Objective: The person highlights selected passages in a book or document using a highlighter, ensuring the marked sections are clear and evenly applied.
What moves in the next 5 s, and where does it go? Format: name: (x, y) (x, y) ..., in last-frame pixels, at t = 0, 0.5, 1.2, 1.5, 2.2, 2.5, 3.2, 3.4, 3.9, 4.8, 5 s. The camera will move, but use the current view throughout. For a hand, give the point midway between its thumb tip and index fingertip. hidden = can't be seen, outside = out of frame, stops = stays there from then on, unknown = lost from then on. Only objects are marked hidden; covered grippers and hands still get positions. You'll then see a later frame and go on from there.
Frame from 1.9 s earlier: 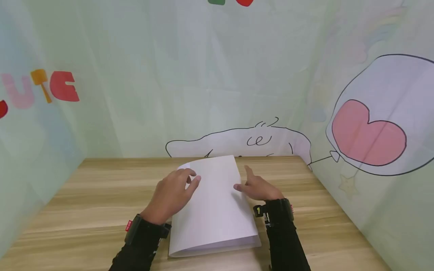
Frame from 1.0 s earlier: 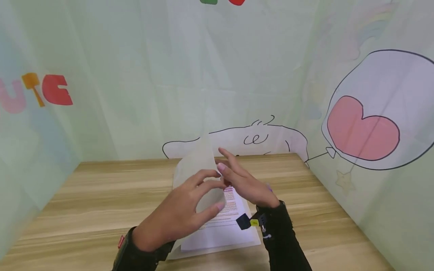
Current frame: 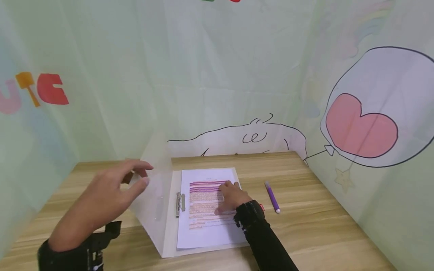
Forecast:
white folder with clipped document: (186, 211) (180, 202) (174, 208) (171, 212) (170, 211) (169, 211) (168, 209) stops
purple highlighter pen: (273, 198) (273, 198) (273, 198) (273, 198) (273, 198) (273, 198) (273, 198) (273, 198) (271, 195) (222, 178) (219, 178)
clear highlighter cap: (267, 184) (267, 184) (267, 184) (267, 184) (267, 184) (267, 184) (267, 184) (267, 184) (249, 183) (206, 179) (203, 179)
left hand: (145, 174) (114, 190) (173, 200) (180, 198) (184, 203) (184, 202) (181, 201) (182, 201) (189, 187) (198, 174) (200, 179)
right hand: (210, 199) (215, 193) (214, 196) (212, 199) (213, 201) (213, 199) (213, 193) (214, 191) (260, 184) (208, 179) (204, 181)

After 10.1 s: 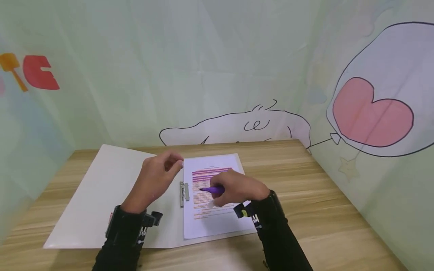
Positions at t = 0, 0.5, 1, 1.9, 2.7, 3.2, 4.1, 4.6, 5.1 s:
purple highlighter pen: (215, 190) (226, 172) (242, 151) (240, 150) (240, 149) (235, 152) (233, 150) (244, 139) (243, 147)
clear highlighter cap: (241, 183) (213, 183) hidden hidden hidden hidden (225, 252) stops
left hand: (177, 164) (205, 182) (224, 206) (219, 246) (225, 248) unknown
right hand: (209, 195) (212, 181) (226, 158) (225, 156) (226, 155) (224, 153) (227, 151) (233, 141) (234, 140)

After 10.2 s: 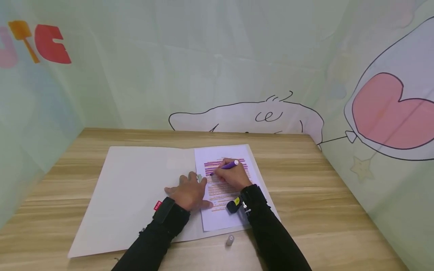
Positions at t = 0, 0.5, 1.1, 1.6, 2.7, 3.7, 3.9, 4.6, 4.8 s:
purple highlighter pen: (226, 167) (227, 167) (230, 167) (230, 167) (234, 166) (238, 164) stops
right hand: (210, 171) (212, 170) (214, 170) (216, 170) (219, 169) (223, 168) (224, 168) stops

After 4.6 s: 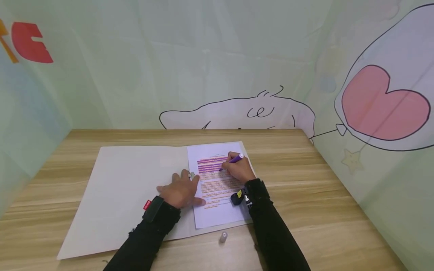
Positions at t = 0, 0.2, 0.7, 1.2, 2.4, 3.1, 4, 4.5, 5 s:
purple highlighter pen: (232, 162) (234, 162) (235, 161) (236, 161) (240, 161) (242, 160) (245, 159) (247, 159) (249, 159)
right hand: (218, 165) (219, 165) (220, 165) (221, 164) (224, 163) (227, 163) (230, 163) (231, 162) (233, 162)

